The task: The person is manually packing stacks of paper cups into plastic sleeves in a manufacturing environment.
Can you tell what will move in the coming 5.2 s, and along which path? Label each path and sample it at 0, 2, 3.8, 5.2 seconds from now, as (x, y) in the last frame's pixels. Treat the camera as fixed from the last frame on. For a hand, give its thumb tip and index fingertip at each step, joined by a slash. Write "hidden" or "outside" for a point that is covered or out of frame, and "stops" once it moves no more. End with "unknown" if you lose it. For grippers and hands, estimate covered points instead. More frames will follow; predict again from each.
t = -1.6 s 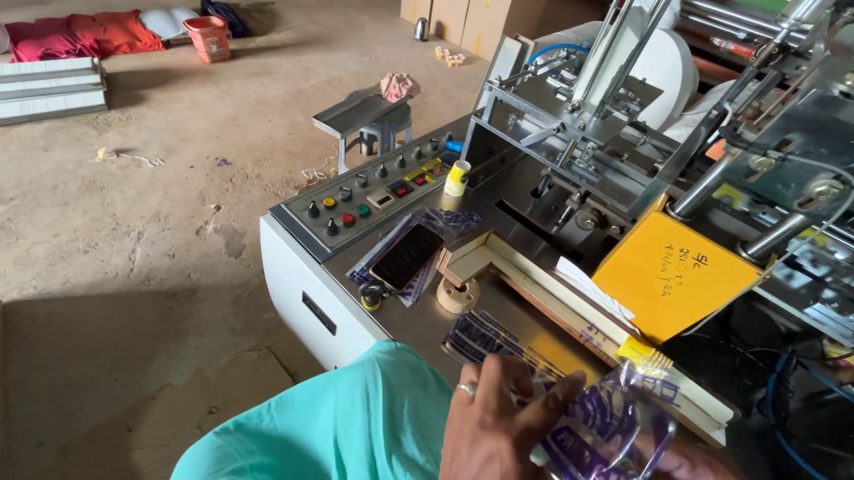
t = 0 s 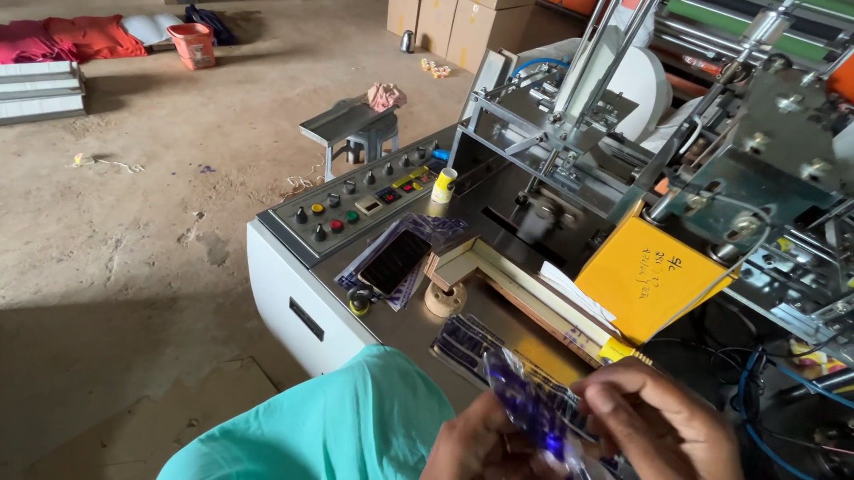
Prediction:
purple-printed plastic sleeve filled with cups: (540, 420) (473, 443) hidden hidden
right hand: (601, 395)/(592, 386) (514, 414)/(510, 409) (590, 384)/(595, 373) (564, 431)/(595, 412)

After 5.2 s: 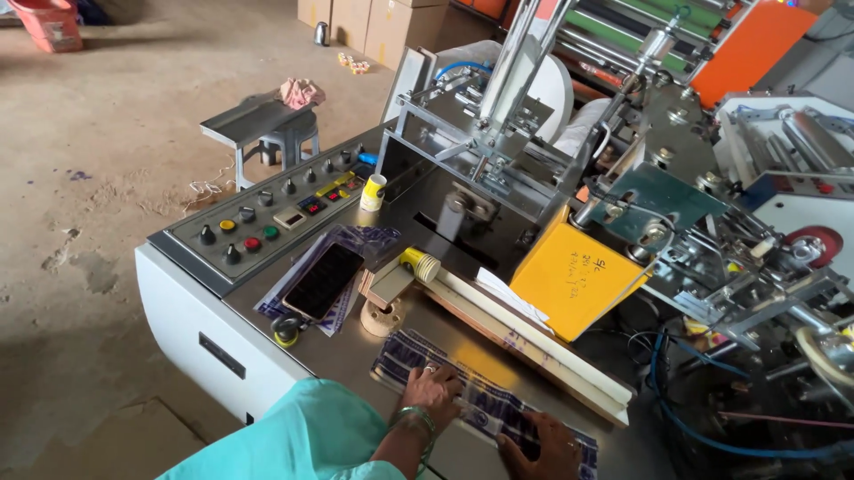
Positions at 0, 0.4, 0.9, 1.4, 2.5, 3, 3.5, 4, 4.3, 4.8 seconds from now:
empty purple-printed plastic sleeve: (483, 404) (483, 404) (479, 403) (491, 407) (462, 391) (452, 398) (436, 416) (434, 428) (425, 424) (413, 419)
left hand: (460, 409)/(459, 390) (456, 405)/(456, 393) (461, 393)/(461, 388) (464, 418)/(453, 413) (368, 330)/(364, 325) (331, 334)/(328, 333) (301, 342)/(299, 342) (327, 328)/(325, 330) (348, 327)/(342, 325) (355, 327)/(349, 323)
right hand: (502, 440)/(528, 416) (495, 435)/(521, 418) (490, 445)/(521, 419) (533, 439)/(540, 417) (554, 446)/(565, 418) (564, 442)/(566, 419) (569, 440)/(573, 420) (545, 425)/(581, 421) (438, 411)/(471, 366) (409, 412)/(436, 365)

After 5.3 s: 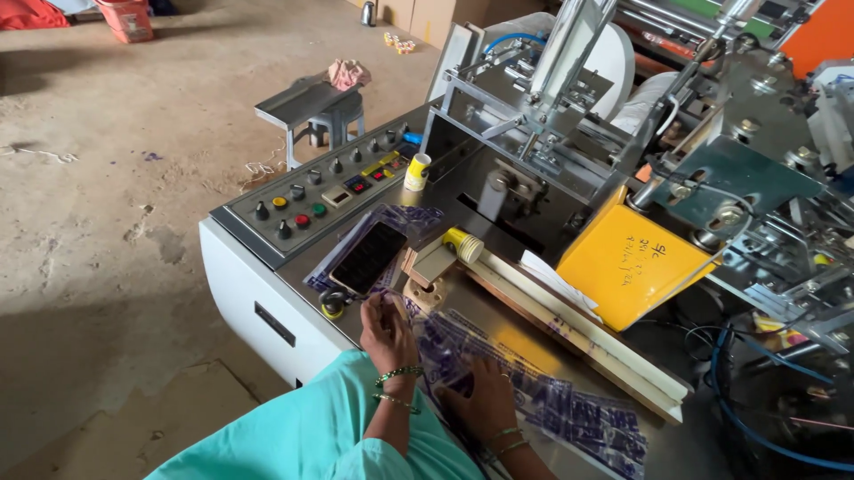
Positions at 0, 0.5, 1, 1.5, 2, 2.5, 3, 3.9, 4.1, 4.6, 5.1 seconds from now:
empty purple-printed plastic sleeve: (451, 387) (517, 333) (556, 389) (528, 391) (554, 403) (559, 405) stops
left hand: (392, 302)/(387, 298) (412, 307)/(409, 305) (452, 339)/(448, 344) (454, 345)/(450, 347) (456, 345)/(454, 351) (457, 340)/(454, 341) (462, 350)/(462, 351) (494, 380)/(491, 367) (499, 377)/(487, 369) (481, 364)/(477, 355) (493, 373)/(482, 369)
right hand: (441, 390)/(471, 349) (637, 383)/(602, 328) (683, 408)/(666, 398) (530, 380)/(530, 365) (488, 379)/(491, 372) (492, 382)/(492, 381) (464, 386)/(490, 369) (505, 366)/(495, 368) (512, 361)/(498, 367) (504, 365)/(494, 366) (500, 364)/(494, 370)

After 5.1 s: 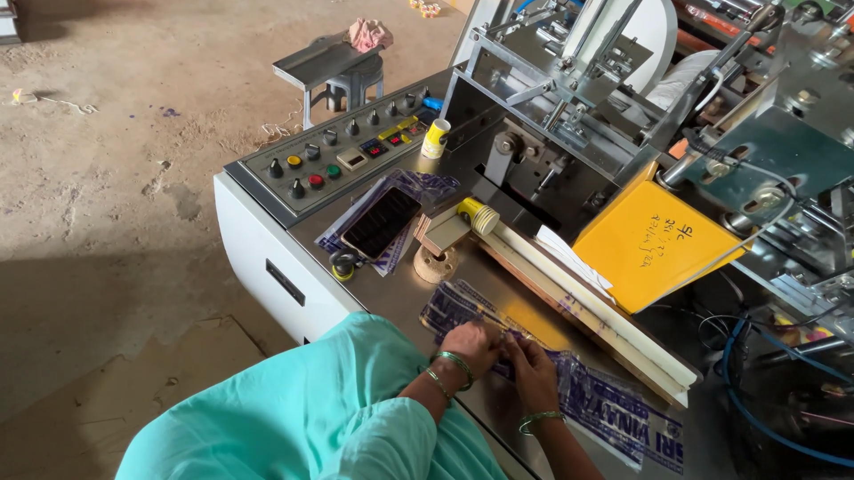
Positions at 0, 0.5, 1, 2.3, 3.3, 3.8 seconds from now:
empty purple-printed plastic sleeve: (567, 387) (578, 394) (578, 398) (582, 396) (495, 378) (484, 381)
left hand: (502, 349)/(491, 344) (508, 359)/(499, 354) (517, 354)/(520, 347) (509, 355)/(512, 311) (468, 308)/(468, 309) (456, 305)/(453, 312)
right hand: (511, 340)/(503, 346) (523, 348)/(526, 346) (531, 356)/(528, 354) (521, 355)/(526, 332) (490, 376)/(496, 394) (680, 345)/(687, 343)

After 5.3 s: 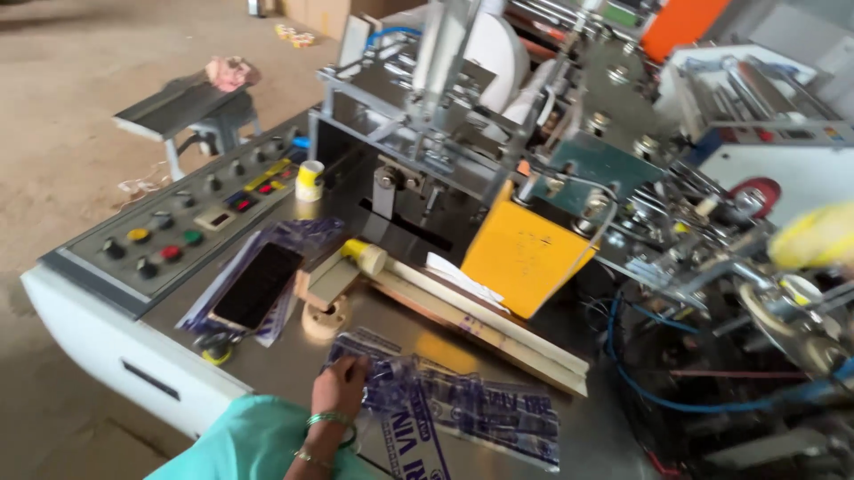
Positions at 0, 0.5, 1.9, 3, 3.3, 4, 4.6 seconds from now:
long stack of yellow paper cups: hidden (472, 322) (434, 291) stops

